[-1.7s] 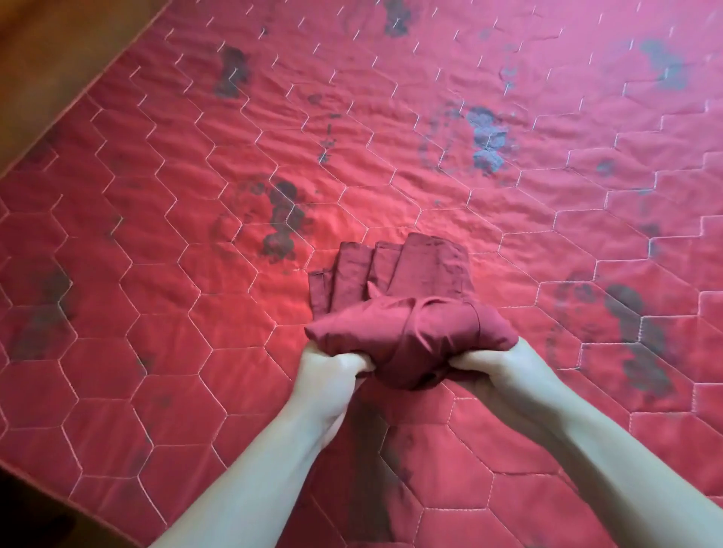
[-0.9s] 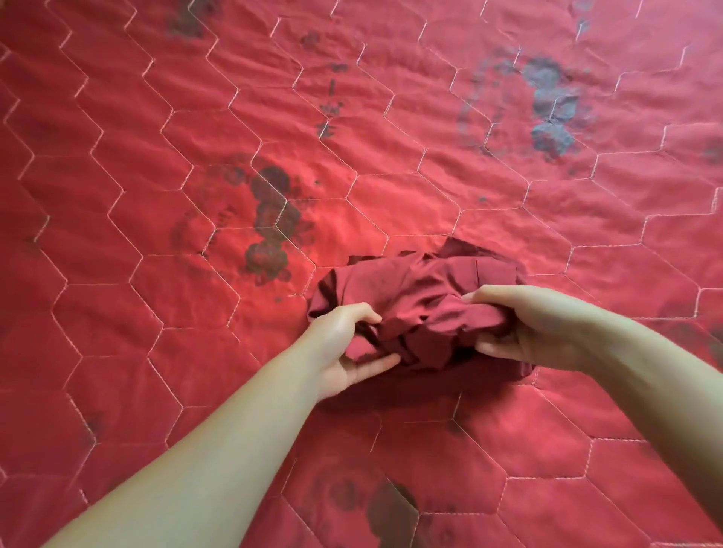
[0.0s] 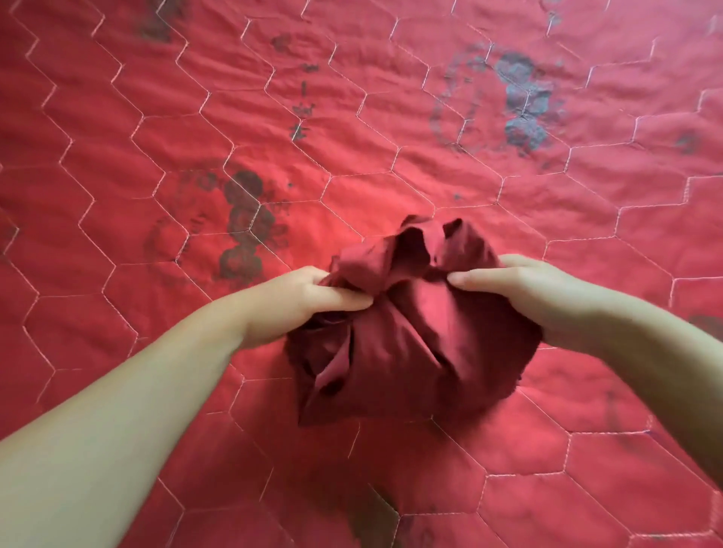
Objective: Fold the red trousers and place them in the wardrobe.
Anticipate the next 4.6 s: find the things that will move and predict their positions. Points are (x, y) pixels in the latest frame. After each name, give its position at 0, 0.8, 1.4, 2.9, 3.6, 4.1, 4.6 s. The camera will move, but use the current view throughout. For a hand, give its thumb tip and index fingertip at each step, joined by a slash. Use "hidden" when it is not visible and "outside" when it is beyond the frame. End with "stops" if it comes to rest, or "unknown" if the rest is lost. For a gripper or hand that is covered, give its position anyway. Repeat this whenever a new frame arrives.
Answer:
dark red trousers: (412, 328) (397, 339) (401, 342) (348, 374) (353, 369) (386, 417) (449, 382)
left hand: (378, 312)/(371, 325) (394, 323)/(385, 281) (406, 387)/(401, 333) (322, 330)/(361, 343) (330, 365)/(298, 358) (360, 357)/(365, 357) (407, 347)/(412, 329)
right hand: (442, 289)/(431, 294) (419, 314)/(420, 277) (438, 314)/(421, 307) (335, 442)/(339, 362) (349, 344)/(377, 339) (363, 372)/(363, 366) (560, 418)/(483, 384)

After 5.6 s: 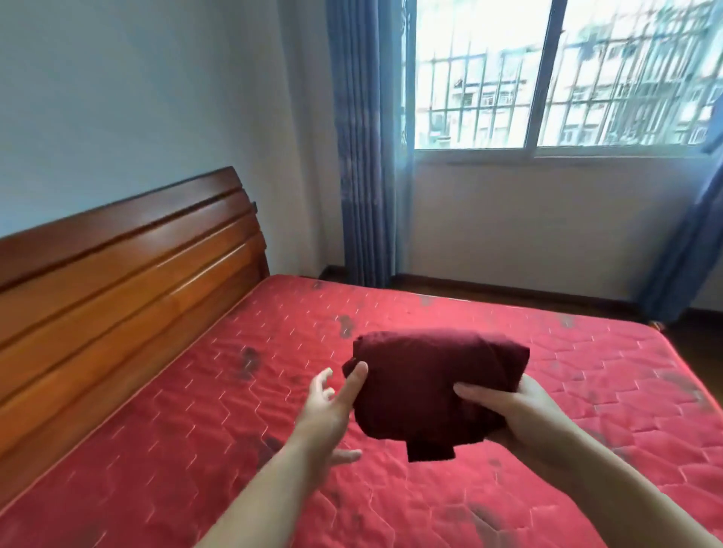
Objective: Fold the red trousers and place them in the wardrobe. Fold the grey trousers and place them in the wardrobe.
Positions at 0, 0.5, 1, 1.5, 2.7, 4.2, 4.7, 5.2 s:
dark red trousers: (435, 388) outside hidden hidden hidden hidden hidden hidden
left hand: (365, 361)/(344, 365) outside/(1, 442) unknown
right hand: (458, 400)/(448, 376) outside/(26, 444) unknown

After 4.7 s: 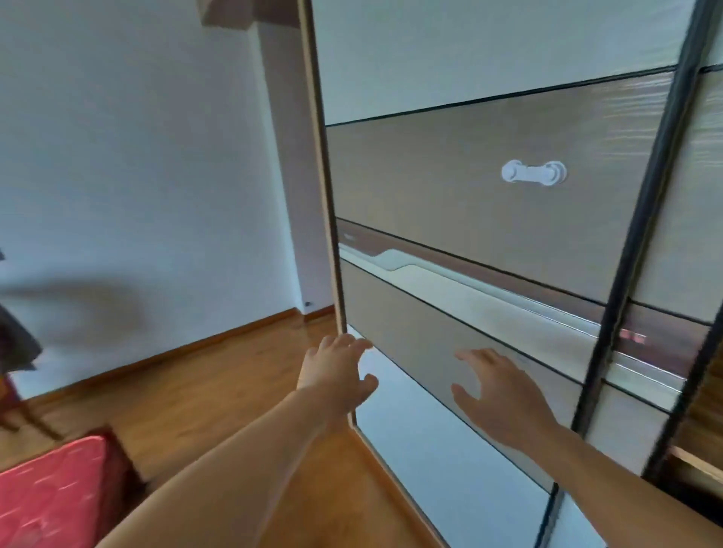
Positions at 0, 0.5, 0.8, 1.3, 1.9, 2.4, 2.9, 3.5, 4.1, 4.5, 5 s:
grey trousers: (14, 341) (14, 341) (14, 341) (14, 341) (14, 341) (14, 341) (14, 341) outside outside outside outside
left hand: (374, 369)/(375, 335) (39, 405)/(31, 370) outside outside outside outside outside outside outside outside outside
right hand: (451, 378)/(453, 348) (121, 370)/(122, 340) (31, 370)/(26, 345) (56, 294)/(46, 281) (30, 258)/(23, 249) (25, 247)/(21, 241) outside outside outside outside outside

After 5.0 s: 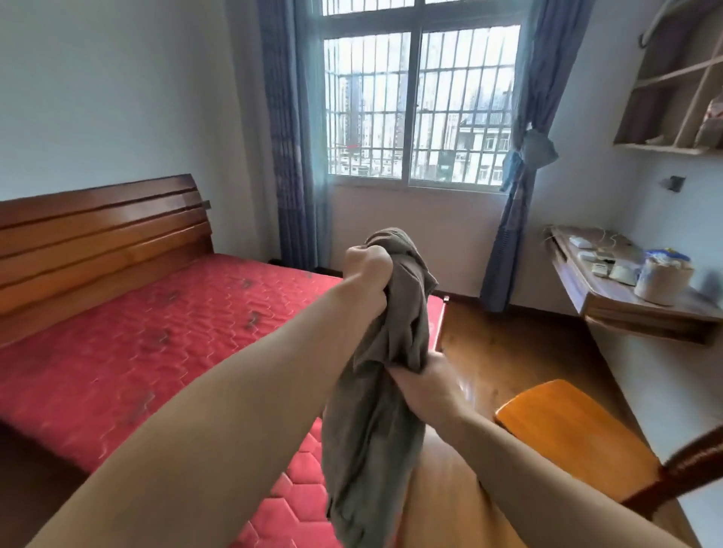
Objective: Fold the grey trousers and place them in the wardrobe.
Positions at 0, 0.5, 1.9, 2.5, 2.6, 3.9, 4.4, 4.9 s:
grey trousers: (381, 384) (306, 307) (184, 282) (180, 284) (188, 289) (235, 257) (217, 366) (198, 392)
left hand: (378, 257)/(388, 254) (263, 238)/(286, 262) (156, 195)/(157, 186) (137, 170)/(141, 158) (146, 190)/(161, 190) (187, 254)/(198, 248) (130, 386)/(152, 385) (101, 429)/(112, 430)
right hand: (383, 366)/(387, 364) (317, 235)/(316, 227) (170, 230)/(181, 234) (217, 286)/(207, 285) (233, 270)/(223, 272) (264, 265)/(261, 262) (202, 432)/(213, 421) (156, 467)/(175, 469)

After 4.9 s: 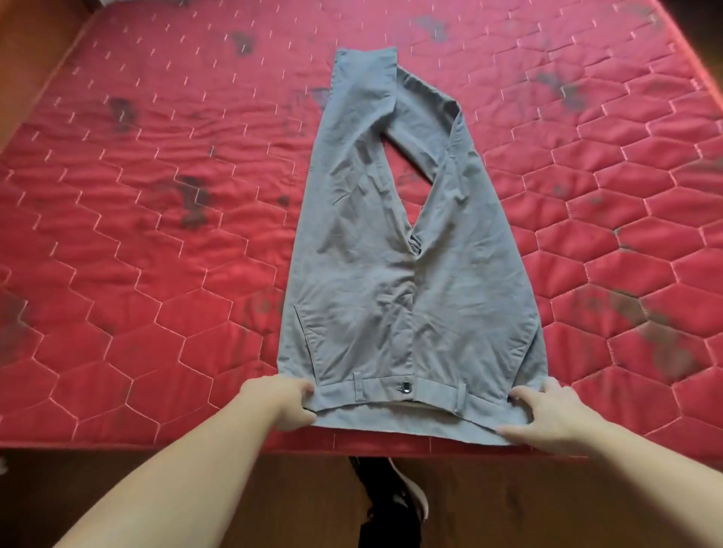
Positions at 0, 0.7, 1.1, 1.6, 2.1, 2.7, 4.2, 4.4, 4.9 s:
grey trousers: (409, 266) (402, 220) (428, 205) (428, 177) (439, 173) (444, 128) (426, 213) (415, 234) (415, 235)
left hand: (310, 408)/(313, 390) (446, 224)/(440, 201) (462, 140)/(458, 154) (451, 136)/(463, 141) (452, 151)/(445, 139) (443, 151)/(438, 133) (455, 153)/(448, 143) (452, 205)/(448, 185) (373, 174)/(373, 155)
right hand: (499, 425)/(505, 404) (474, 222)/(492, 200) (468, 164)/(454, 175) (465, 104)/(459, 97) (486, 112)/(476, 138) (504, 62)/(492, 63) (487, 201)/(503, 174) (514, 215)/(518, 195) (436, 207)/(433, 193)

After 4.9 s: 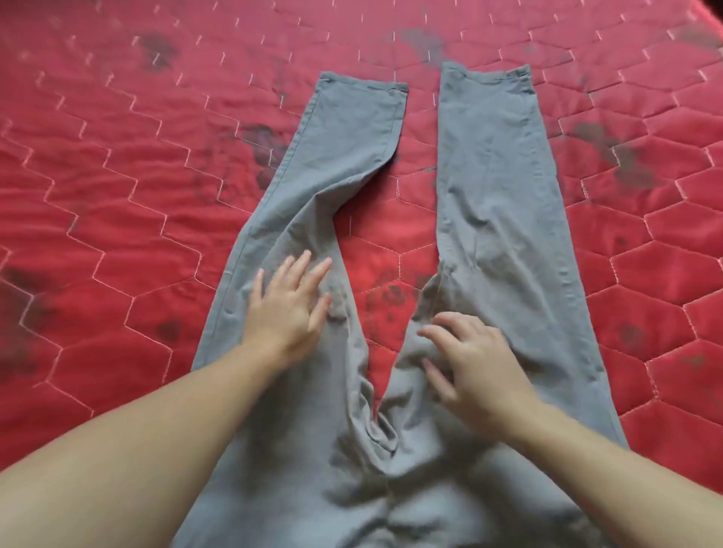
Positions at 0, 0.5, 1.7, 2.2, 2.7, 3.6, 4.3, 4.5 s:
grey trousers: (390, 424) (334, 317) (347, 348) (381, 436) (390, 476) outside (391, 454) (389, 341)
left hand: (324, 293)/(326, 257) (273, 245)/(280, 225) (269, 247)/(263, 218) (304, 515)/(321, 463) outside outside (242, 267)/(264, 269) (257, 197)/(282, 198)
right hand: (429, 368)/(423, 337) (335, 169)/(353, 170) (287, 245)/(297, 215) (356, 466)/(361, 408) outside outside (542, 268)/(537, 274) (509, 194)/(502, 202)

